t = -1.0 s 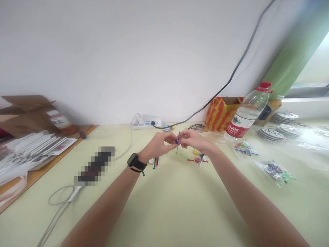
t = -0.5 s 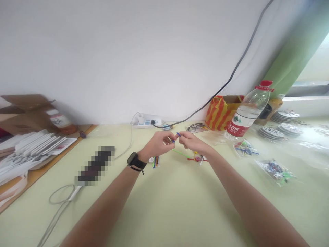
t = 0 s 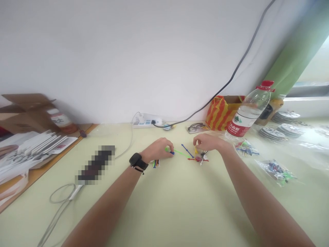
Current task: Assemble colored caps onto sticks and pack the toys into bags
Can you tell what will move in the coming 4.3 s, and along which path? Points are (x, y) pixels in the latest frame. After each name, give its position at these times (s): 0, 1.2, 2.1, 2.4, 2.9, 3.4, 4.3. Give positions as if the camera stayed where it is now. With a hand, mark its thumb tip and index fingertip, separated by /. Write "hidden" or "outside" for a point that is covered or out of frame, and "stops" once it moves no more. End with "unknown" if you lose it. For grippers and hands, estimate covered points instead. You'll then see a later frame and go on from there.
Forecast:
yellow round cap: (196, 152) hidden (171, 138) (170, 140) (173, 159) (167, 156) (167, 156)
yellow plastic stick: (196, 150) hidden (173, 138) (173, 139) (176, 148) (179, 156) (179, 156)
left hand: (173, 155)/(173, 154) (172, 150)/(173, 147) (174, 142)/(174, 141) (174, 145)/(172, 145) (175, 164)/(173, 161) (147, 135)/(143, 132) (173, 157)/(176, 148)
right hand: (199, 149)/(195, 148) (200, 143)/(202, 141) (171, 139)/(171, 137) (173, 143)/(172, 141) (182, 149)/(182, 145) (180, 149)/(179, 143) (204, 160)/(200, 157)

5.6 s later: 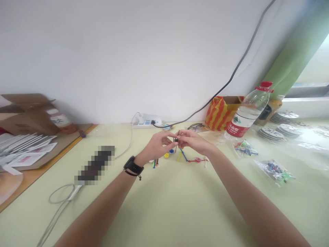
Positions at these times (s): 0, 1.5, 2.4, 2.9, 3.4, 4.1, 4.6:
black round cap: (175, 140) (171, 155) stops
black plastic stick: (177, 141) (179, 152) stops
red round cap: (198, 160) (198, 160) (185, 140) (171, 135) (171, 138) (168, 165) (165, 162)
red plastic stick: (195, 161) (195, 161) (183, 141) (172, 133) (174, 136) (185, 154) (185, 154)
white round cap: (207, 158) (207, 158) (207, 158) hidden hidden (205, 157) (203, 152)
white plastic stick: (206, 163) (206, 163) (206, 163) hidden hidden (205, 156) (200, 151)
left hand: (179, 144)/(179, 139) (173, 158)/(175, 153) (174, 142)/(175, 137) (175, 136)/(172, 134) (172, 144)/(175, 144) (168, 167)/(170, 166) (167, 162)/(169, 152)
right hand: (176, 140)/(177, 140) (182, 153)/(176, 148) (185, 141)/(182, 142) (172, 134)/(172, 136) (175, 142)/(175, 141) (210, 158)/(201, 155) (205, 156)/(204, 153)

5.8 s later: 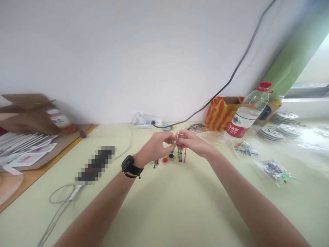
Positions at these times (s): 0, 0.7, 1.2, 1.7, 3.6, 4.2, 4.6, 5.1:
white round cap: (175, 141) (174, 165) (171, 162) (167, 161) stops
white plastic stick: (177, 140) (193, 158) (188, 161) (182, 164) (175, 160) stops
small clear plastic bag: (245, 149) (245, 149) (245, 149) (245, 149) hidden (221, 153) (192, 151) (192, 151)
blue stick with cap: hidden hidden hidden hidden hidden (226, 159) (190, 155) (191, 155)
left hand: (175, 145)/(178, 145) (173, 168)/(173, 168) (173, 158)/(175, 155) (151, 149)/(147, 150) (164, 149)/(164, 146) (170, 149)/(171, 147) (171, 150)/(172, 147) (172, 150)/(174, 150)
right hand: (177, 143)/(177, 141) (190, 153)/(187, 146) (178, 153)/(177, 147) (176, 156)/(174, 151) unknown

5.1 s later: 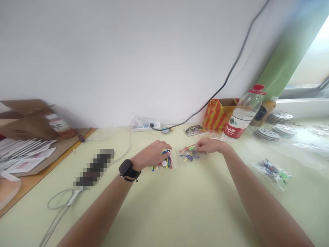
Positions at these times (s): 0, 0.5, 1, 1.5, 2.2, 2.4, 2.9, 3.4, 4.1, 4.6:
small clear plastic bag: (191, 153) (192, 143) (189, 140) (210, 128) (218, 137) stops
red round cap: hidden (185, 145) (183, 143) (180, 151) hidden hidden hidden hidden (186, 139) (182, 151)
red plastic stick: (185, 149) (185, 145) (183, 143) (181, 149) hidden hidden hidden hidden (187, 141) (189, 143)
blue stick with cap: (189, 157) (194, 151) (193, 148) (194, 161) (194, 161) (194, 161) (194, 161) (207, 164) (214, 172) (214, 172)
white stick with cap: hidden hidden hidden (198, 159) (198, 159) (198, 159) (198, 159) (217, 165) hidden hidden
left hand: (171, 152)/(173, 152) (181, 170)/(176, 172) (176, 171)/(171, 172) (176, 164)/(179, 161) (187, 152)/(187, 152) (194, 155)/(194, 153) (183, 144)/(182, 143) (179, 140)/(180, 138) (187, 143)/(189, 141) (182, 157)/(185, 155)
right hand: (195, 151)/(203, 153) (191, 138)/(196, 140) (190, 135)/(196, 138) (210, 120)/(210, 118) (201, 140)/(199, 140) (201, 147)/(198, 147) (195, 151)/(193, 147) (206, 174)/(200, 164) (186, 141)/(186, 140) (189, 149)/(188, 145)

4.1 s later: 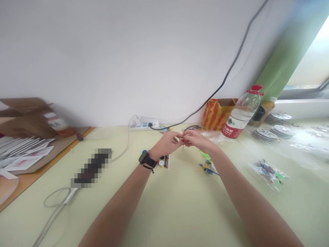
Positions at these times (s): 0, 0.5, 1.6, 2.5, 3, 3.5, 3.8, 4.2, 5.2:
red round cap: (182, 139) (178, 151) (174, 153) stops
red plastic stick: (183, 141) (186, 143) (199, 156) (199, 156) (199, 156) (196, 151) (193, 150) stops
green round cap: (207, 156) (207, 156) (194, 137) (183, 140) (184, 150) (180, 154) stops
green plastic stick: (206, 156) (206, 156) (192, 136) (184, 137) (195, 143) hidden hidden hidden (196, 150)
black round cap: (208, 163) (208, 163) (208, 163) (208, 163) (208, 163) (208, 163) (208, 163) (203, 164) (203, 148)
black plastic stick: (207, 160) (207, 160) (207, 160) (207, 160) (207, 160) (207, 160) (207, 160) (204, 165) (204, 150)
left hand: (184, 143)/(185, 140) (179, 157)/(181, 155) (181, 143)/(183, 137) (185, 144)/(185, 141) (185, 153)/(186, 151) (177, 156)/(178, 150) (176, 156)/(177, 152) (184, 157)/(182, 154) (128, 138)/(116, 135)
right hand: (182, 140)/(182, 139) (186, 149)/(185, 145) (194, 136)/(194, 135) (185, 142)/(185, 142) (200, 147)/(195, 146) (201, 156)/(199, 153) (198, 152)/(198, 150) (203, 165)/(204, 162) (207, 148)/(201, 144)

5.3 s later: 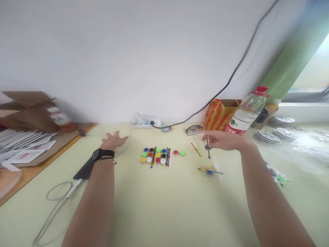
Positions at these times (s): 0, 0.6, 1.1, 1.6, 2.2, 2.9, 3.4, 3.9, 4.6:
black round cap: (207, 147) (188, 137) (185, 132) (185, 134) (179, 160) (178, 157) stops
black plastic stick: (208, 149) (189, 135) (186, 130) (189, 128) (193, 152) stops
yellow stick with cap: (204, 169) (204, 169) (204, 169) (204, 169) (204, 169) (202, 166) (207, 151) (193, 133) (189, 135)
left hand: (129, 136)/(118, 132) (193, 143)/(193, 135) (188, 131)/(188, 130) (191, 139)/(189, 139) (178, 163)/(180, 162) (180, 156)/(180, 150) (192, 148)/(194, 146) (192, 136)/(190, 135) (188, 139)/(189, 137)
right hand: (211, 147)/(204, 143) (192, 138)/(191, 132) (187, 131)/(186, 133) (191, 137)/(190, 137) (193, 151)/(193, 148) (206, 165)/(204, 165) (202, 152)/(206, 154) (185, 131)/(188, 133) (187, 138)/(186, 136)

